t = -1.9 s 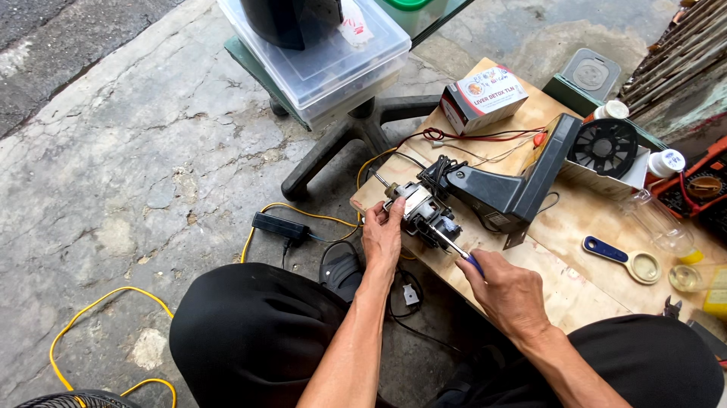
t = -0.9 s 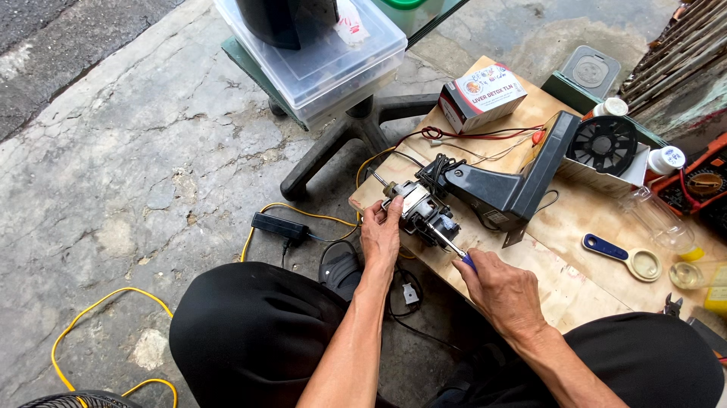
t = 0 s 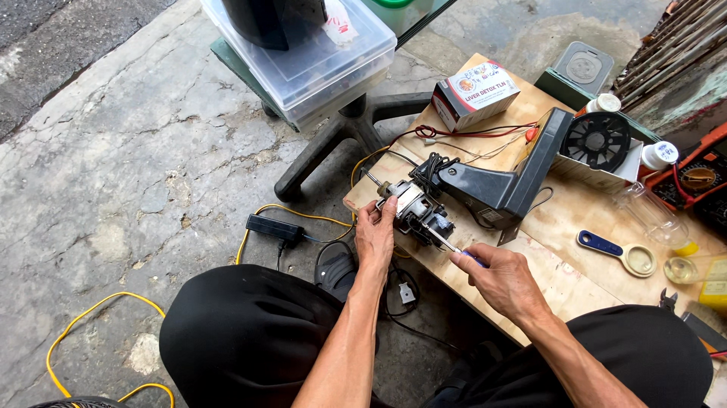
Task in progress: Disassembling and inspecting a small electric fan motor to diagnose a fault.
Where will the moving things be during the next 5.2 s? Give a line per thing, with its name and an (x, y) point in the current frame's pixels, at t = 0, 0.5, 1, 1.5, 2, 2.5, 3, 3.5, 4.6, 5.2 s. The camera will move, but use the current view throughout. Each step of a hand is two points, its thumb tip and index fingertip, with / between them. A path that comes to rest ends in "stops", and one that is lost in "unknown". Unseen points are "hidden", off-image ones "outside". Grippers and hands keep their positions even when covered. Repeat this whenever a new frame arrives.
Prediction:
blue-handled screwdriver: (460, 253) (460, 251) (461, 252) (463, 256) (460, 251) (444, 257) (437, 256) (437, 262) (432, 228) (408, 220)
left hand: (393, 198)/(376, 203) (394, 198)/(377, 204) (395, 199)/(378, 205) (396, 200)/(378, 205) (390, 199)/(374, 202) (390, 203)/(374, 199) (380, 209)/(374, 199) (382, 208)/(376, 199) (375, 169)/(370, 178) (379, 180)/(378, 189)
right hand: (453, 256)/(458, 263) (457, 254)/(458, 263) (461, 252)/(458, 265) (462, 250)/(460, 266) (458, 250)/(459, 263) (442, 259)/(437, 261) (436, 258)/(429, 258) (434, 247)/(429, 266) (422, 243)/(435, 250) (401, 233)/(421, 217)

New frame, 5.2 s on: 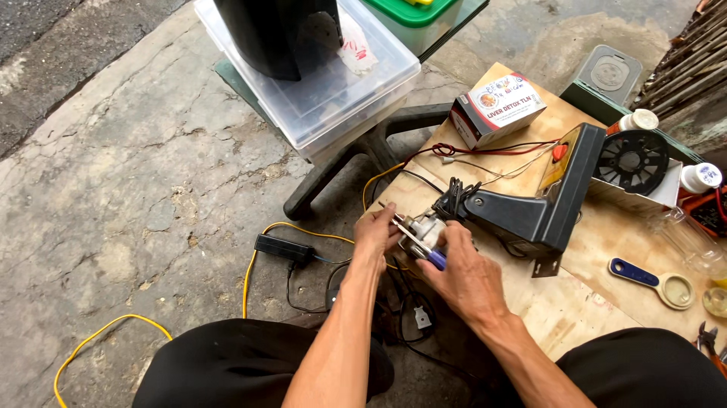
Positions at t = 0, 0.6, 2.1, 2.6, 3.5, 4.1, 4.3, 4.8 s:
blue-handled screwdriver: (428, 252) (458, 279) (522, 287) (524, 289) (525, 289) (514, 289) (519, 286) (487, 309)
small metal fan motor: (427, 235) (450, 263) (462, 266) (464, 269) (465, 270) (458, 259) (453, 250) (462, 253)
left hand: (395, 203)/(393, 212) (406, 233)/(406, 242) (408, 234)/(411, 241) (407, 233)/(411, 241) (408, 233)/(412, 241) (406, 229)/(407, 232) (412, 214)/(400, 214) (445, 234)/(407, 220)
right hand: (421, 266)/(443, 249) (450, 298)/(474, 277) (499, 282)/(503, 276) (501, 281)/(518, 273) (500, 281)/(518, 272) (493, 285)/(508, 270) (499, 286)/(514, 274) (483, 317)/(475, 299)

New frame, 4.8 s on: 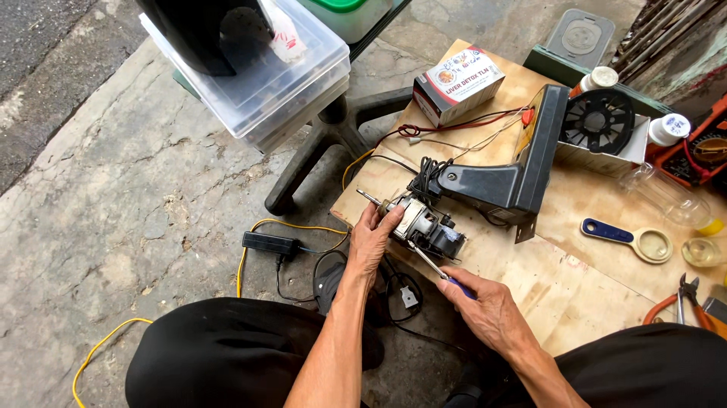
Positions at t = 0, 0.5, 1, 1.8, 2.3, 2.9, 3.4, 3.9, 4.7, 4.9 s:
left hand: (399, 209)/(372, 202) (399, 210)/(379, 196) (404, 216)/(387, 195) (403, 216)/(385, 195) (402, 218)/(382, 197) (402, 217)/(373, 203) (404, 214)/(371, 203) (403, 215)/(372, 205) (377, 239)/(372, 237) (431, 262)/(429, 265)
right hand: (442, 285)/(439, 270) (442, 278)/(434, 272) (443, 273)/(438, 281) (440, 274)/(431, 281) (442, 273)/(434, 280) (442, 274)/(438, 271) (434, 266)/(427, 280) (433, 270)/(427, 284) (441, 276)/(453, 276) (443, 270)/(456, 270)

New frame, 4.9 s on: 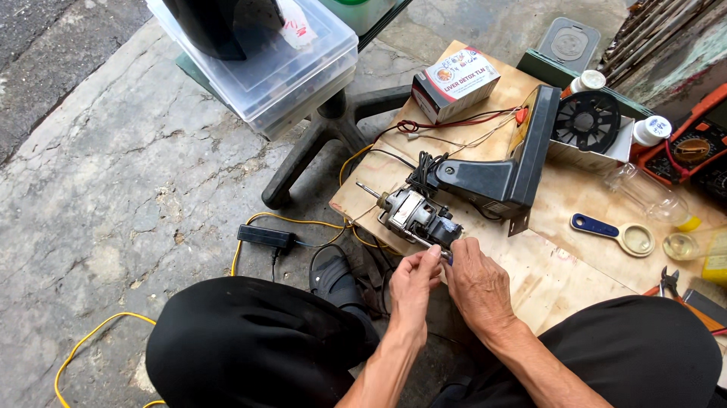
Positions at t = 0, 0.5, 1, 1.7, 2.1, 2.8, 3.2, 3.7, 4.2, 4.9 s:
blue-handled screwdriver: (443, 255) (455, 259) (461, 262) (458, 262) (456, 264) (455, 265) stops
left hand: (432, 249)/(430, 253) (435, 247)/(436, 249) (453, 248)/(454, 257) (445, 248)/(449, 252) (442, 242)/(447, 253) (445, 244)/(445, 255) (444, 246)/(446, 257) (439, 246)/(451, 250) (441, 245)/(447, 257) (438, 251)/(442, 257)
right hand: (443, 259)/(455, 258) (458, 268)/(477, 239) (488, 279)/(489, 265) (499, 268)/(484, 278) (483, 280)/(476, 273) (482, 282)/(476, 271) (483, 283)/(475, 271) (493, 272)/(473, 276) (472, 285)/(473, 265) (444, 278)/(463, 258)

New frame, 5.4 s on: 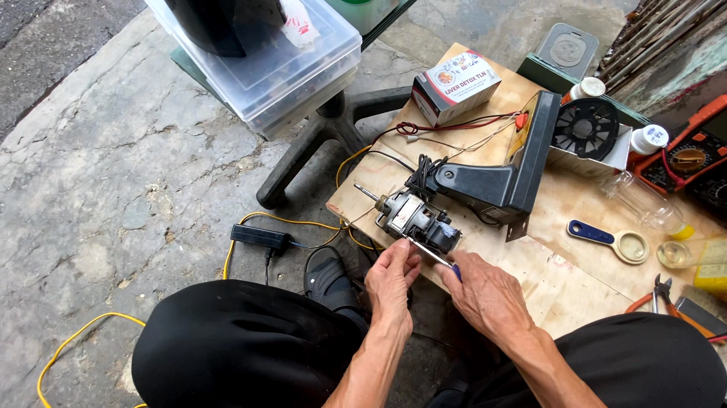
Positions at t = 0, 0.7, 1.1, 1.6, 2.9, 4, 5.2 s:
blue-handled screwdriver: (450, 266) (448, 269) (447, 270) (452, 270) (541, 269) (555, 281) (555, 281)
left hand: (405, 242)/(408, 239) (403, 234)/(403, 240) (404, 236)/(403, 242) (408, 234)/(407, 241) (509, 261)/(506, 267) (399, 201)/(395, 197) (396, 204)/(398, 225)
right hand: (437, 274)/(454, 258) (436, 267)/(450, 267) (435, 267)/(445, 270) (438, 265)/(445, 265) (522, 251)/(515, 256) (523, 218)/(514, 222) (426, 235)/(454, 191)

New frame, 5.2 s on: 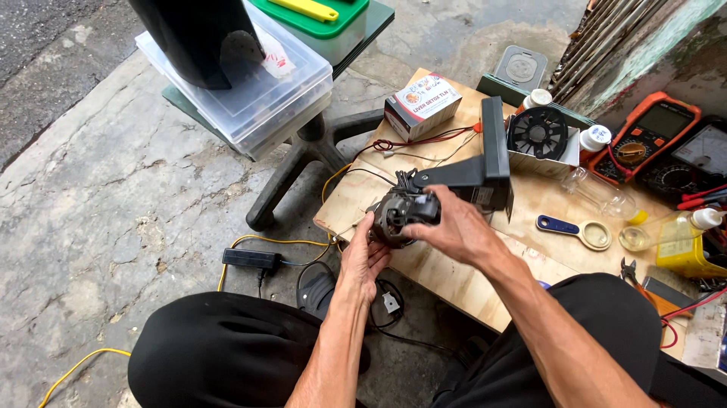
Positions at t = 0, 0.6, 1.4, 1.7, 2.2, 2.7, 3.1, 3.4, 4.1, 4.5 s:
small metal fan motor: (401, 216) (397, 236) (411, 243) (415, 245) (417, 246) (425, 248) (429, 248) (424, 253) (414, 252) (408, 251)
dark gray fan base with red knob and wrapped cord: (479, 167) (479, 167) (479, 167) (479, 167) (479, 167) (479, 167) (490, 174) (495, 177) (492, 179) (480, 190)
left hand: (374, 212)/(380, 233) (382, 213)/(373, 223) (394, 222)/(397, 223) (417, 240)/(395, 234) (425, 242)/(398, 235) (432, 247)/(391, 235) (434, 247)/(394, 235) (424, 246)/(385, 232) (416, 251)/(377, 234) (408, 249)/(373, 234)
right hand: (403, 236)/(425, 196) (401, 260)/(425, 219) (410, 270)/(437, 212) (414, 265)/(431, 219) (413, 270)/(427, 223) (438, 220)/(434, 204) (445, 201)/(447, 196) (459, 198)/(460, 193) (458, 196)/(445, 190) (501, 234)/(506, 232)

